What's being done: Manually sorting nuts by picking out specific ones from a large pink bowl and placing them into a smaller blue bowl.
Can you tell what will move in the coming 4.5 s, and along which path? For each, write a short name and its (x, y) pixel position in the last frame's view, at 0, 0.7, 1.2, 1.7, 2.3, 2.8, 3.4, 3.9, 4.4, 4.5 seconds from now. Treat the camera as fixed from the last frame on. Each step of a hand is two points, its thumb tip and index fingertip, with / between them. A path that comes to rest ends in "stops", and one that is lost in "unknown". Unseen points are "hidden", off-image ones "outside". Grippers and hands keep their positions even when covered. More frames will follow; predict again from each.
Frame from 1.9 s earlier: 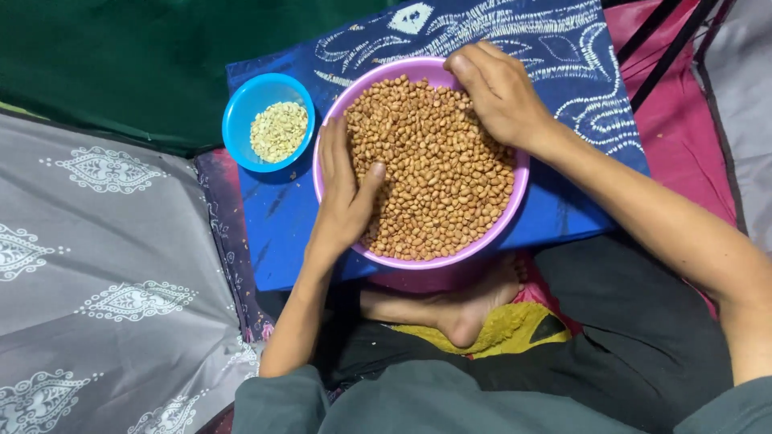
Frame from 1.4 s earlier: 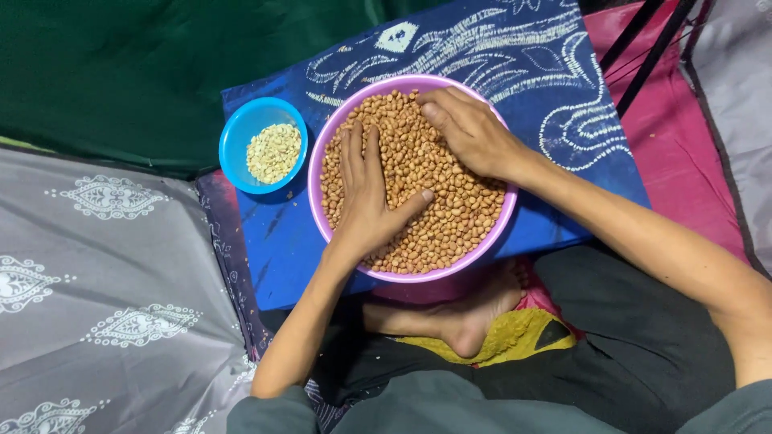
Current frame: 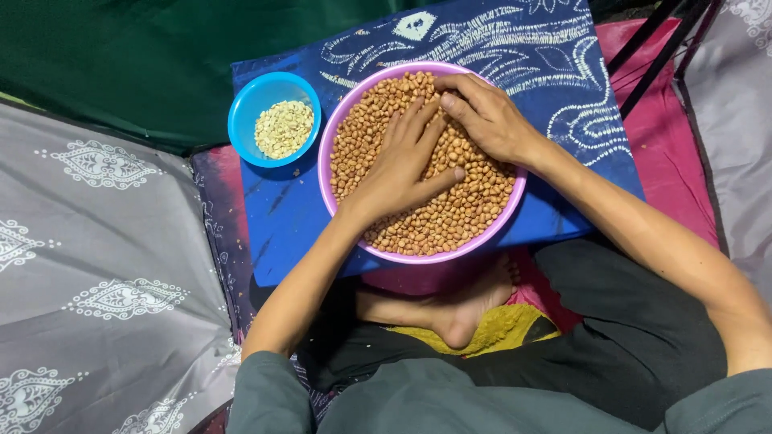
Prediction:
left hand: (462, 172)/(443, 115) (377, 132)/(374, 122) (379, 128)/(372, 118) (364, 112)/(365, 112) (374, 126)/(380, 112) (358, 121)/(397, 107) (355, 121)/(388, 94) (377, 153)/(386, 147) (394, 155)/(398, 146) (393, 154)/(395, 148)

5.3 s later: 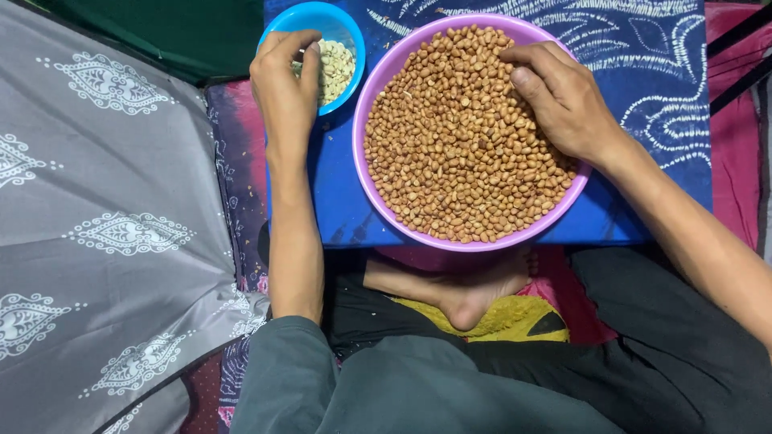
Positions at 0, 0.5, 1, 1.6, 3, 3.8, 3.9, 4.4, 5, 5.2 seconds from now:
left hand: (312, 48)/(317, 36) (372, 72)/(376, 65) (383, 95)/(379, 91) (386, 93)/(383, 88) (412, 151)/(426, 132) (346, 59)/(344, 74) (318, 51)/(316, 69) (307, 46)/(302, 77) (316, 51)/(320, 45) (317, 55)/(319, 49)

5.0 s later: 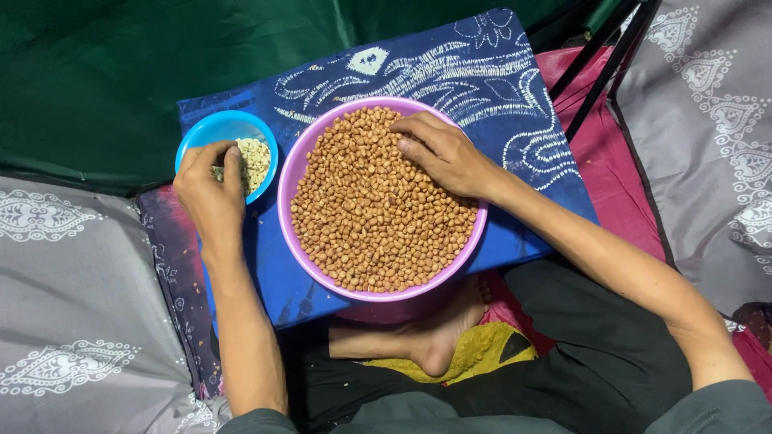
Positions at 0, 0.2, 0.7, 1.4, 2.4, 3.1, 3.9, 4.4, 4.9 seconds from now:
left hand: (232, 151)/(235, 145) (235, 153)/(235, 149) (231, 149)/(232, 143) (338, 204)/(354, 190) (344, 197)/(349, 183) (365, 188)/(364, 176) (354, 176)/(352, 174) (352, 177)/(361, 168) (345, 168)/(352, 162)

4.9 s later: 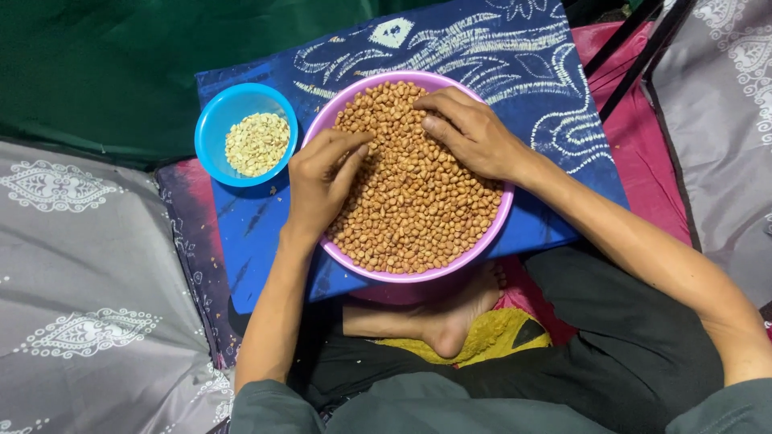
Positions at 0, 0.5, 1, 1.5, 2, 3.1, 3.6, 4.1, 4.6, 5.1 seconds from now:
left hand: (365, 146)/(373, 139) (364, 148)/(372, 139) (360, 141)/(359, 135) (242, 116)/(240, 106) (318, 171)/(329, 161) (248, 125)/(246, 115) (248, 128)/(246, 112) (270, 118)/(270, 104) (344, 139)/(342, 126) (342, 134)/(340, 128)

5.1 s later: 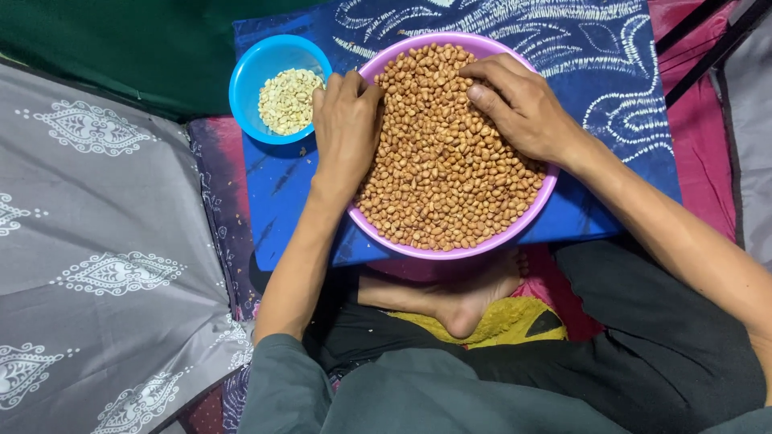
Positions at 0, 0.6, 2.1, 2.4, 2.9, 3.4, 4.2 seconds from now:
left hand: (377, 101)/(375, 94) (379, 101)/(379, 93) (326, 71)/(337, 71) (272, 65)/(282, 61) (427, 169)/(416, 94) (418, 172)/(436, 108) (379, 92)/(410, 87)

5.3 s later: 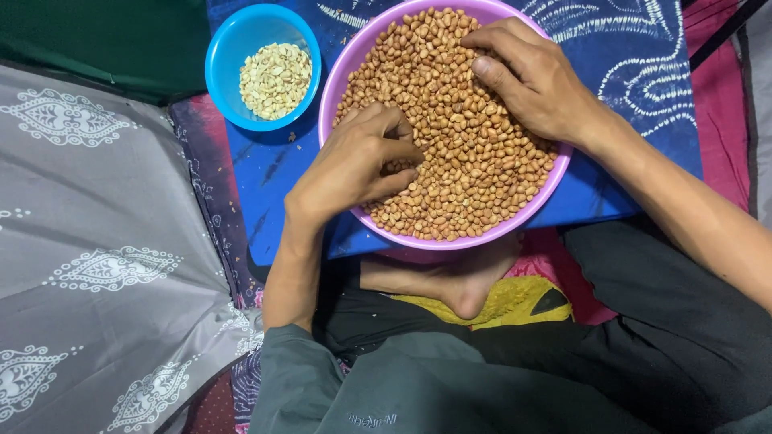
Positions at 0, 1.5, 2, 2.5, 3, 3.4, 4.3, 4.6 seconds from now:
left hand: (412, 176)/(417, 161) (415, 168)/(419, 154) (417, 156)/(416, 145) (329, 66)/(328, 64) (272, 59)/(270, 57) (284, 68)/(280, 68) (447, 216)/(388, 134) (480, 155)/(415, 93)

